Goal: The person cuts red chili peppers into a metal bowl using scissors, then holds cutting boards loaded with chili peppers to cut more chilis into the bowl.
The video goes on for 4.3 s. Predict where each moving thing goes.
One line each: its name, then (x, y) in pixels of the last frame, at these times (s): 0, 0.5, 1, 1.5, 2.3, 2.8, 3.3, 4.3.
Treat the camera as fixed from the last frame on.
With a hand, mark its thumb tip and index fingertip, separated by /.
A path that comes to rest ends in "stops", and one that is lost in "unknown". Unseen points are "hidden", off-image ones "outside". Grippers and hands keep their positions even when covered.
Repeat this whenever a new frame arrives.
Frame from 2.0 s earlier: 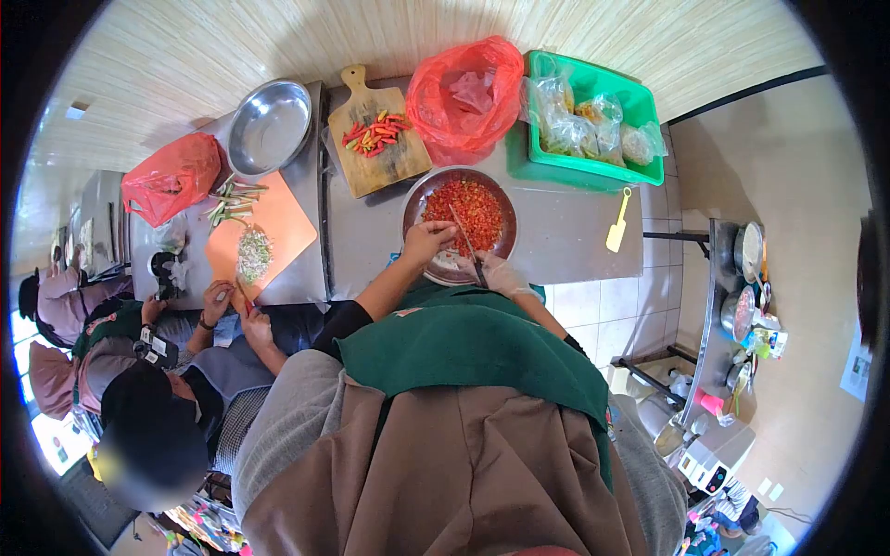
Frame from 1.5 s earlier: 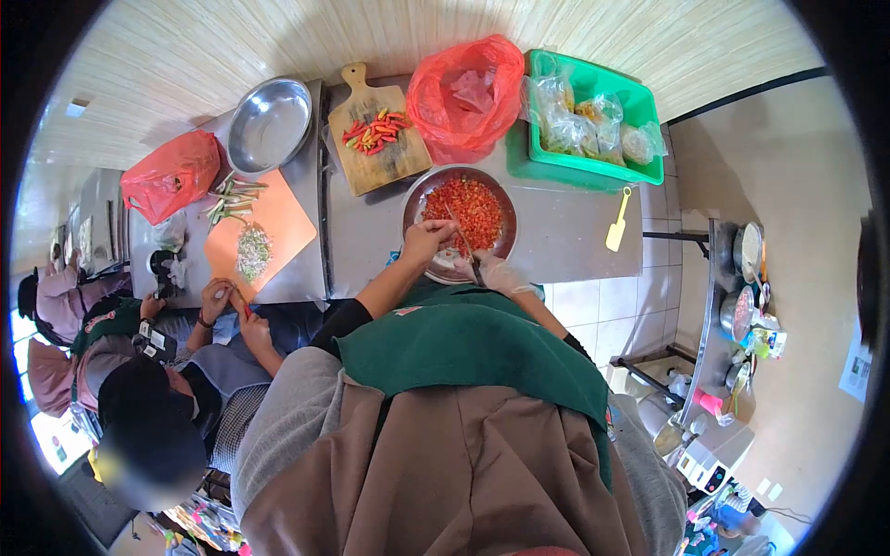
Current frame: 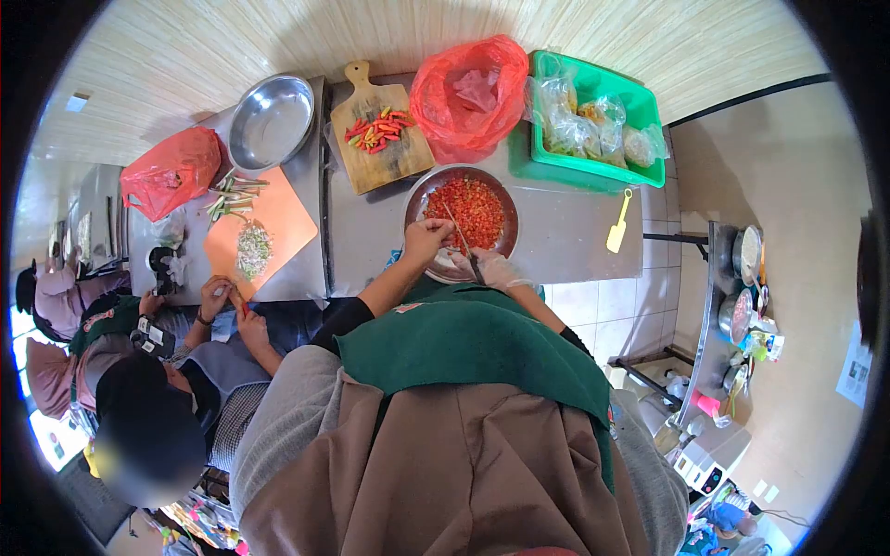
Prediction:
left hand: (451, 223)/(452, 225) (451, 225)/(453, 226) (449, 225)/(451, 225) (447, 224)/(448, 226) (451, 225)/(453, 227) (447, 225)/(445, 229) (378, 153)/(374, 148) (458, 224)/(454, 225)
right hand: (458, 259)/(464, 257) (458, 260)/(466, 258) (458, 261)/(468, 260) (458, 263)/(469, 258) (460, 263)/(469, 262) (459, 263)/(463, 260) (474, 266)/(484, 264) (463, 260)/(468, 260)

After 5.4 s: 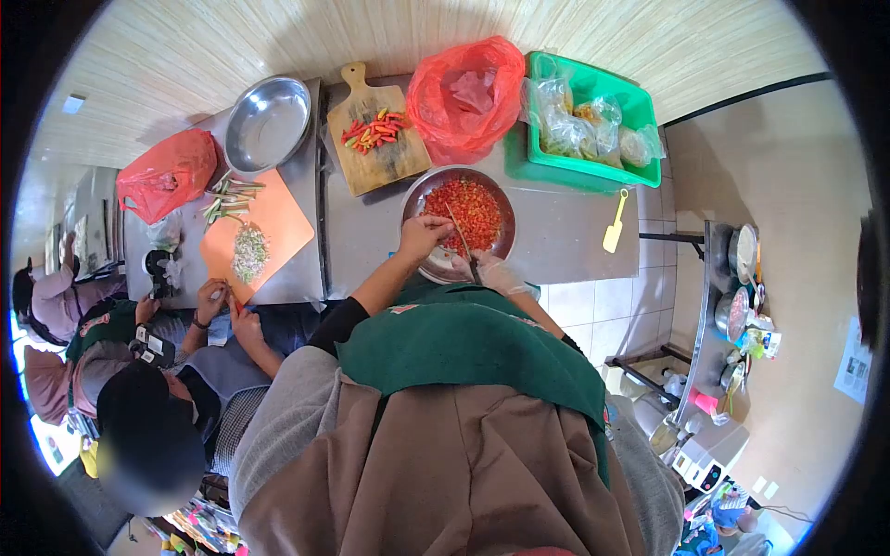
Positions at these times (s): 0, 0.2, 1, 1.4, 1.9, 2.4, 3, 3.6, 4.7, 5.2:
left hand: (451, 222)/(451, 223) (451, 223)/(450, 223) (448, 222)/(449, 224) (449, 221)/(450, 225) (450, 229)/(450, 230) (448, 226)/(447, 227) (447, 225)/(447, 224) (449, 227)/(449, 227) (380, 144)/(376, 138) (454, 222)/(454, 224)

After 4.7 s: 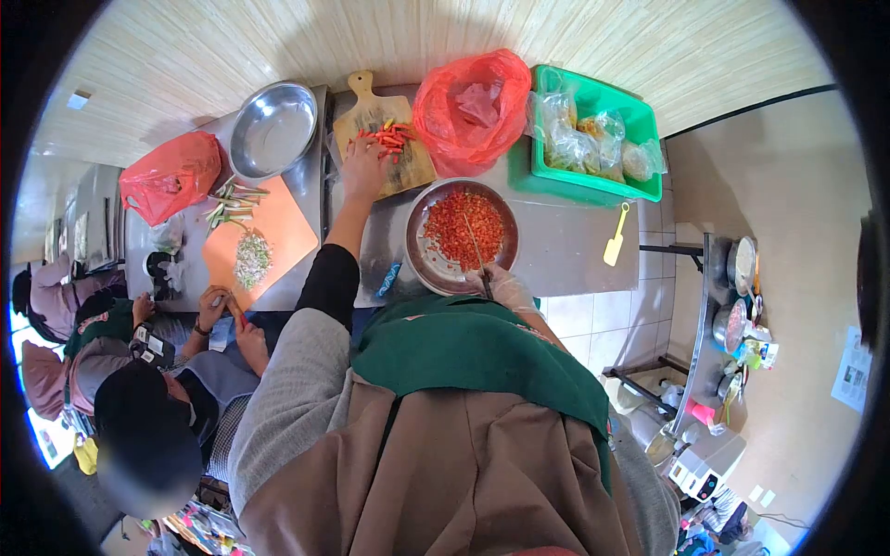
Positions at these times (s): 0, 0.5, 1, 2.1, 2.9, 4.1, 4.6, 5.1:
left hand: (387, 155)/(383, 149) (459, 235)/(458, 236) (456, 244)/(453, 245) (450, 247)/(448, 249) (446, 243)/(447, 244) (446, 239)/(447, 240) (399, 160)/(391, 159) (452, 221)/(454, 225)

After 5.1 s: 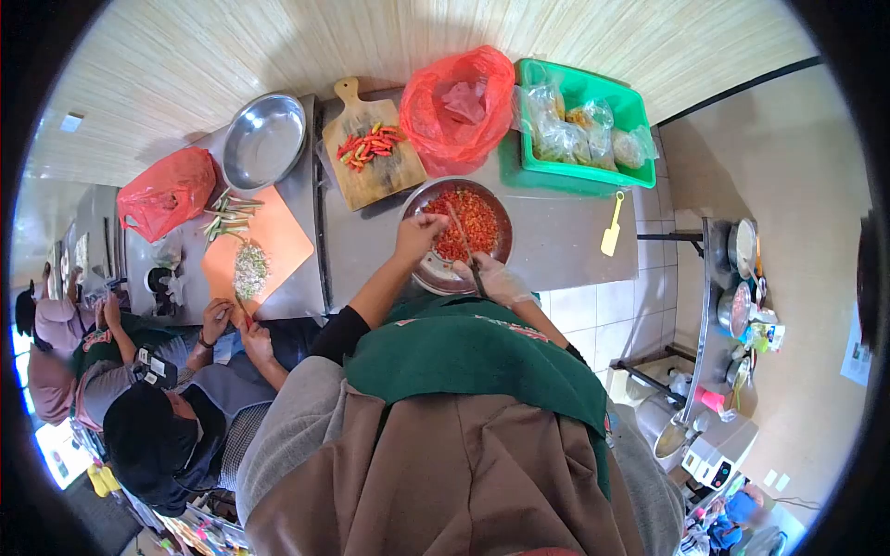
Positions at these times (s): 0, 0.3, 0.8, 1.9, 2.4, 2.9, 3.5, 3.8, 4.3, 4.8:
black-handled knife: (467, 249) (463, 254) (462, 256) (462, 260) (458, 256) (514, 264) (495, 252) (487, 264) (481, 246) (465, 257)
small chili pepper: (446, 222) (448, 236) (452, 243) (452, 243) (447, 240) hidden hidden hidden hidden hidden
small chili pepper: hidden hidden hidden hidden hidden hidden hidden hidden (426, 212) (444, 248)
left hand: (443, 220)/(446, 223) (446, 235)/(447, 239) (453, 241)/(453, 247) (450, 242)/(452, 248) (445, 239)/(446, 242) (446, 241)/(443, 236) (378, 163)/(374, 161) (384, 159)/(380, 153) (426, 212)/(428, 213) (445, 247)/(446, 247)
right hand: (460, 269)/(474, 270) (457, 273)/(468, 274) (461, 276)/(468, 274) (468, 275)/(470, 273) (462, 276)/(465, 273) (501, 272)/(513, 281) (490, 275)/(509, 274) (482, 291)/(501, 285) (473, 268)/(486, 267) (464, 276)/(476, 274)

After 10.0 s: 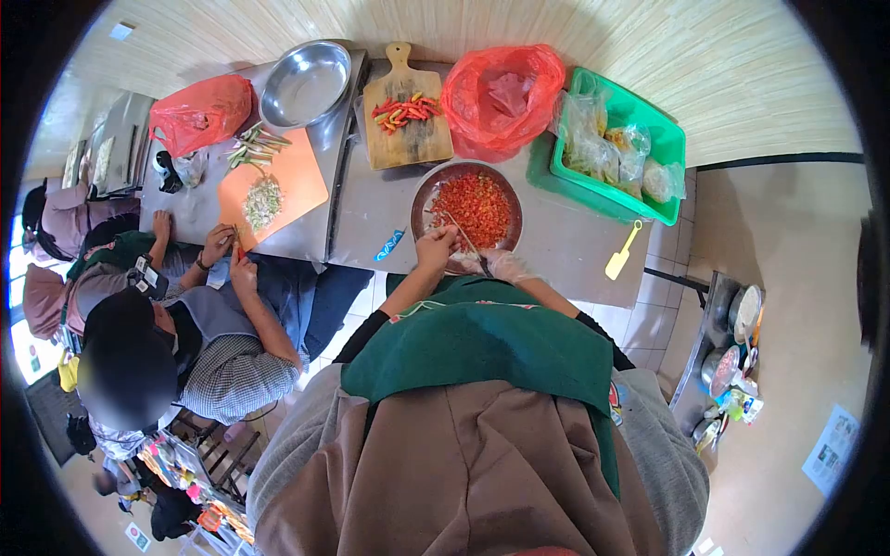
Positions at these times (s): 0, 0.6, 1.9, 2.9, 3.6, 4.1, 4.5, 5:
black-handled knife: (470, 243) (472, 243) (481, 231) (520, 241) (499, 215) (490, 214) (506, 226) (504, 227)
small chili pepper: hidden hidden hidden hidden (412, 131) (436, 220) (451, 224) (451, 225)
left hand: (453, 228)/(456, 228) (454, 228)/(455, 233) (453, 209)/(448, 202) (407, 114)/(409, 106) (426, 144)/(418, 139) (444, 222)/(440, 217) (453, 220)/(454, 221) (451, 223)/(453, 221)
right hand: (465, 266)/(475, 258) (470, 263)/(477, 261) (472, 250)/(480, 258) (507, 243)/(508, 257) (492, 232)/(495, 239) (480, 227)/(485, 232) (495, 234)/(499, 238) (493, 238)/(497, 241)

